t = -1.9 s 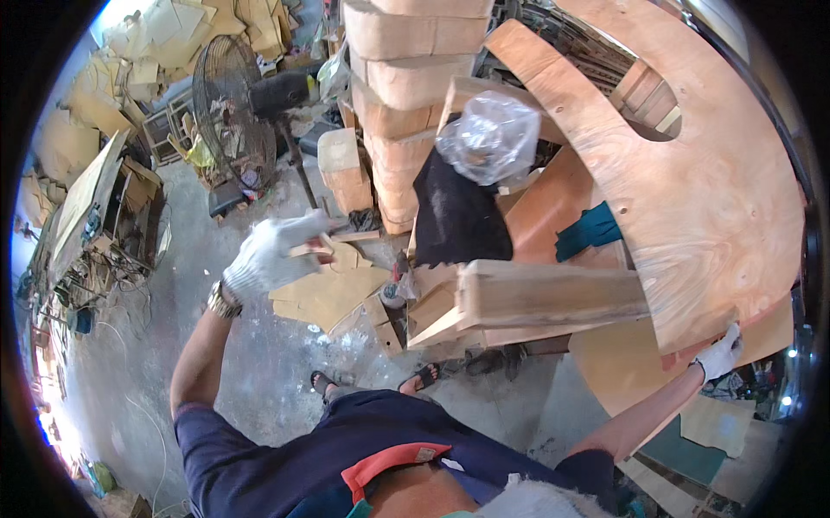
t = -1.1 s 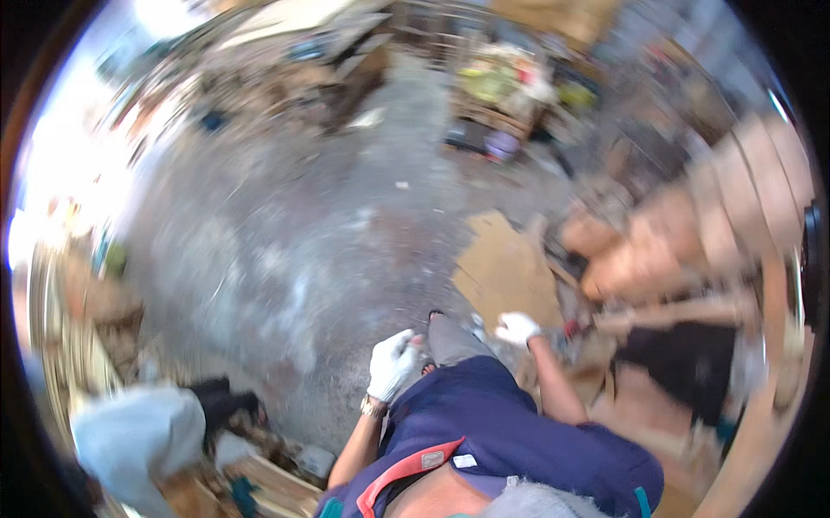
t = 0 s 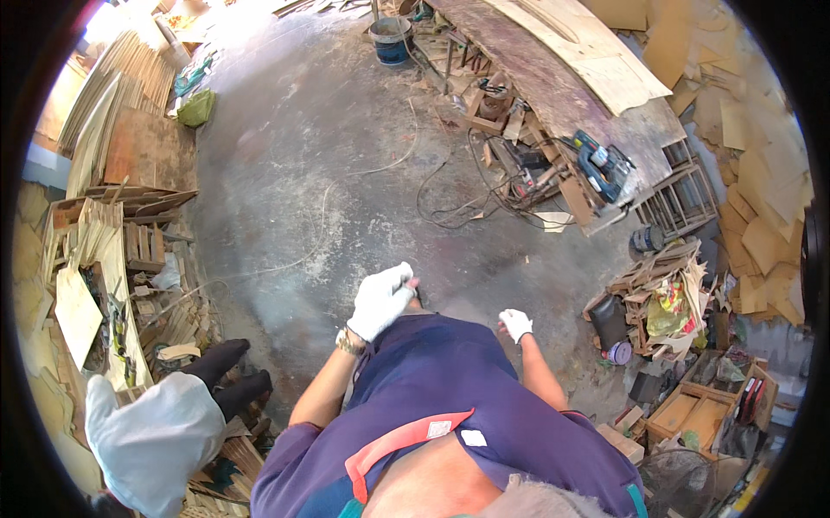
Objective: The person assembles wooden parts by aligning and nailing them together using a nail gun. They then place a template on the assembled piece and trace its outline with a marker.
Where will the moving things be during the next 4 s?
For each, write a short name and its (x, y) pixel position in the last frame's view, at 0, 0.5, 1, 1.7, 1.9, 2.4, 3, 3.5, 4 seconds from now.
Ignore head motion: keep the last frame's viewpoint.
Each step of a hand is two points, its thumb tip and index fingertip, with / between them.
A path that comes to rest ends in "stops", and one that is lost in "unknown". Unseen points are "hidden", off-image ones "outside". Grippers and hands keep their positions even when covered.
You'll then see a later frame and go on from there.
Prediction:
pale U-shaped plywood panel: (599, 58) (599, 58) (599, 58) (589, 61) (590, 60) (554, 26) (521, 47) (532, 37) (526, 20)
small rounded plywood piece: hidden hidden outside outside outside (497, 1) (454, 8) (479, 7) outside
left hand: (415, 282)/(406, 284) (434, 121)/(432, 121) (452, 33)/(451, 31) outside outside outside/(433, 4) (388, 3)/(390, 10) (411, 13)/(410, 19) outside/(412, 2)
right hand: (500, 314)/(499, 316) (484, 259)/(480, 268) (522, 81)/(517, 86) (551, 76)/(542, 82) (547, 74)/(541, 75) (500, 62)/(494, 65) (441, 71)/(437, 74) (453, 78)/(442, 87) (474, 17)/(490, 18)

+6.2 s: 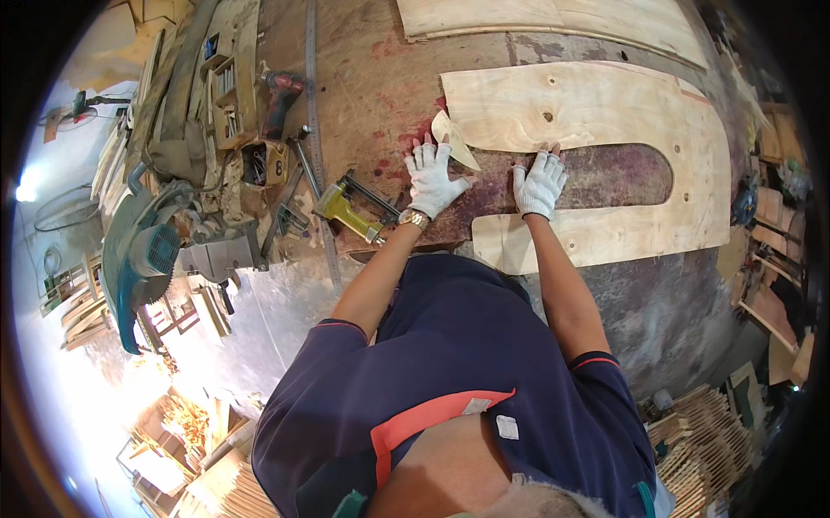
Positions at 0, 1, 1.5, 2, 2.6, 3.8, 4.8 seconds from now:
small rounded plywood piece: (453, 139) (438, 100) (438, 101) (439, 105) (439, 107) (441, 104) (443, 99)
left hand: (474, 179)/(443, 141) (457, 147)/(433, 110) (455, 146)/(438, 111) (450, 151)/(439, 117) (453, 152)/(440, 118) (453, 148)/(441, 118) (447, 135)/(443, 111)
right hand: (517, 164)/(547, 144) (521, 164)/(551, 144) (521, 164)/(549, 145) (451, 85)/(452, 76) (449, 79)/(450, 75) (450, 63)/(455, 62) (357, 233)/(357, 213)

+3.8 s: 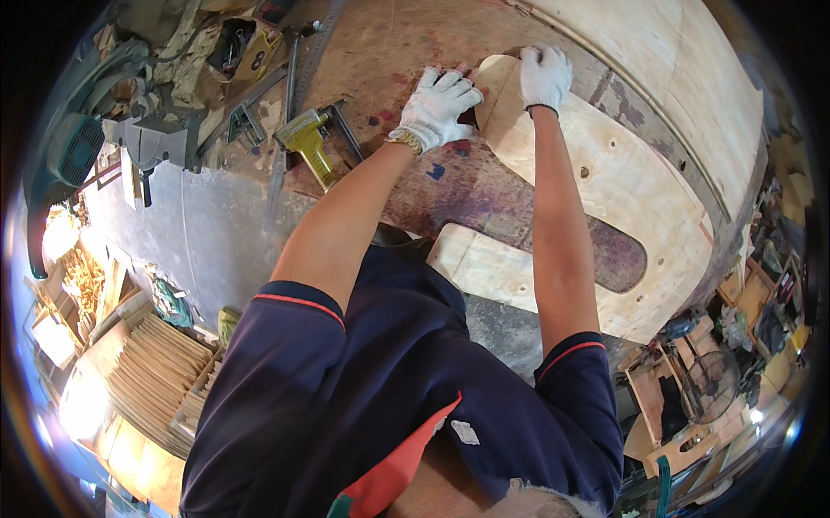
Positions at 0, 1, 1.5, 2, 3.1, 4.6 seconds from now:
small rounded plywood piece: (488, 80) (494, 76) (487, 64) (497, 77) (510, 83) (509, 83)
yellow pneumatic nail gun: (314, 140) (315, 148) (436, 292) (510, 284) (539, 91) (519, 133)
left hand: (468, 130)/(478, 94) (472, 114)/(484, 86) (469, 111)/(475, 81) (480, 123)/(488, 89) (485, 135)/(492, 107) (487, 133)/(499, 103)
right hand: (528, 47)/(532, 48) (316, 172)/(326, 148) (430, 302)/(457, 268) (493, 277)/(508, 272) (534, 85)/(545, 81) (513, 133)/(522, 128)

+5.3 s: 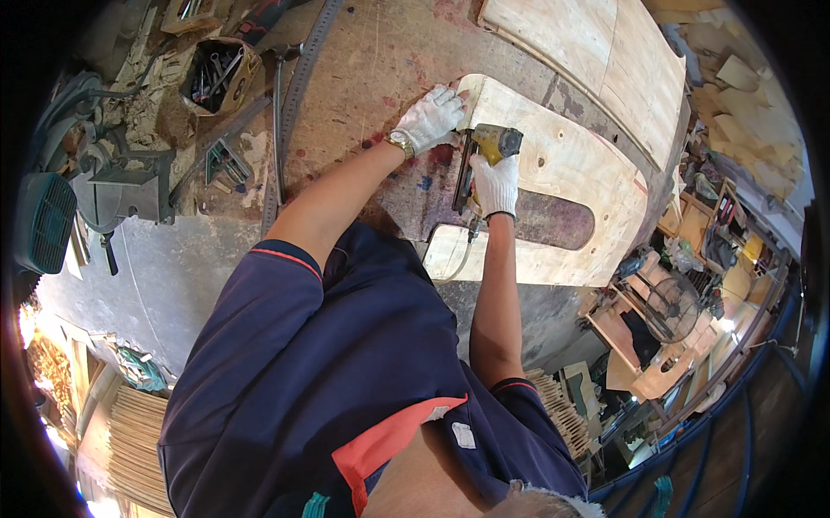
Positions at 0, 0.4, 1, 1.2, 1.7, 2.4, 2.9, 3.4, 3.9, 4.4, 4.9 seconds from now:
pale U-shaped plywood panel: (611, 228) (611, 228) (611, 228) (611, 228) (611, 228) (611, 228) (611, 228) (611, 228) (611, 228) (606, 241) (643, 300)
small rounded plywood piece: (471, 93) (470, 94) (470, 95) (469, 94) (469, 98) (469, 94) (468, 94) (466, 99) (466, 99) (466, 97) (520, 243)
yellow pneumatic nail gun: (486, 154) (486, 157) (484, 164) (483, 164) (504, 137) (504, 111) (508, 104) (392, 169) (358, 172) stops
left hand: (452, 134)/(461, 108) (451, 140)/(462, 108) (448, 140)/(460, 110) (448, 142)/(460, 111) (451, 129)/(458, 107) (453, 128)/(455, 110) (451, 127)/(456, 110) (416, 76)/(427, 73) (382, 173)/(388, 161) (401, 262)/(437, 249) (476, 307)/(485, 314)
right hand: (475, 153)/(482, 145) (472, 160)/(479, 154) (470, 168)/(474, 166) (472, 168)/(475, 164) (490, 138)/(492, 135) (492, 113)/(496, 111) (495, 105)/(500, 104) (384, 193)/(401, 160) (469, 227)/(494, 226) (499, 257)/(492, 251) (568, 338)/(556, 336)

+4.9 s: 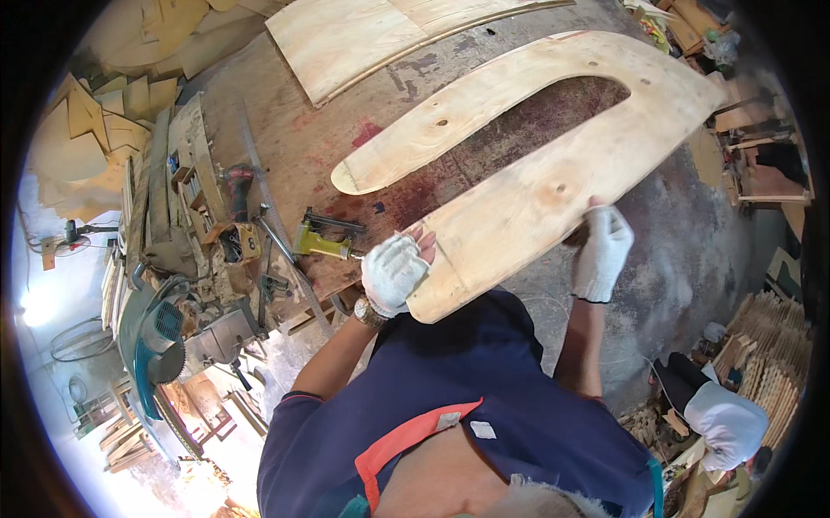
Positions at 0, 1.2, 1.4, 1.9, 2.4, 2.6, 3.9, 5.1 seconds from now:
pale U-shaped plywood panel: (642, 75) (458, 9) (464, 4) (461, 2) (404, 5) stops
small rounded plywood piece: (344, 177) (484, 270) (474, 241) (449, 193) (432, 185) stops
yellow pneumatic nail gun: (324, 238) (324, 238) (324, 238) (324, 238) (316, 233) (321, 221) (506, 195) (482, 194)
left hand: (425, 250)/(428, 248) (325, 205)/(339, 192) (313, 167)/(327, 160) (309, 240)/(303, 257) (338, 233)/(330, 243) (365, 229)/(351, 230) (467, 164)/(450, 139) (472, 163)/(454, 139)
right hand: (592, 197)/(580, 209) (502, 210)/(519, 216) (496, 178)/(511, 182) (481, 181)/(492, 170) (380, 247)/(378, 226) (356, 235)/(364, 210) (513, 222)/(511, 198) (498, 216)/(492, 195)

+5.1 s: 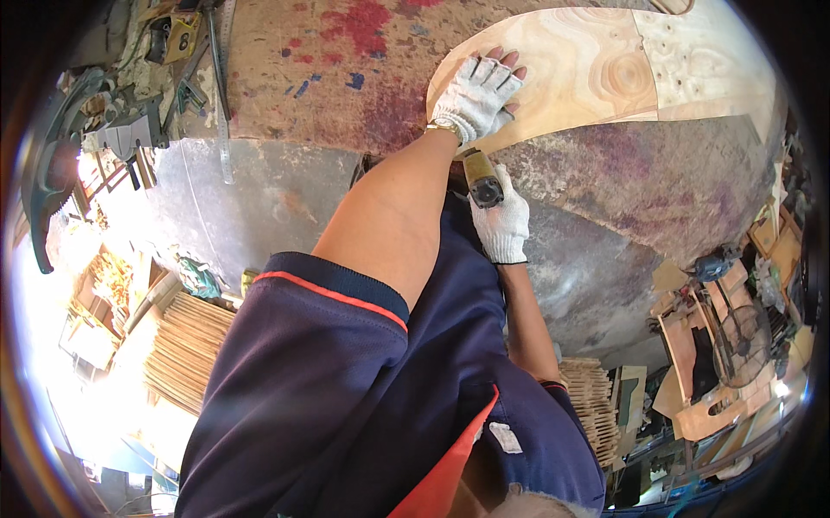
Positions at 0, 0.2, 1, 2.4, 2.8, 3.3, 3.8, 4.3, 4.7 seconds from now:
small rounded plywood piece: (438, 88) (438, 88) (442, 132) (447, 141) stops
yellow pneumatic nail gun: (481, 179) (479, 179) (475, 169) (456, 130) (461, 123) (448, 110) (447, 101) (473, 119) (462, 123)
left hand: (512, 108)/(523, 72) (512, 107)/(524, 71) (517, 68)/(529, 41) (519, 62)/(532, 32) (514, 62)/(533, 35) stops
right hand: (477, 191)/(494, 164) (476, 188)/(492, 161) (480, 176)/(499, 153) (470, 144)/(493, 121) (474, 140)/(495, 131) (467, 124)/(488, 113) (464, 120)/(492, 103) (484, 133)/(506, 118) (476, 139)/(499, 129)

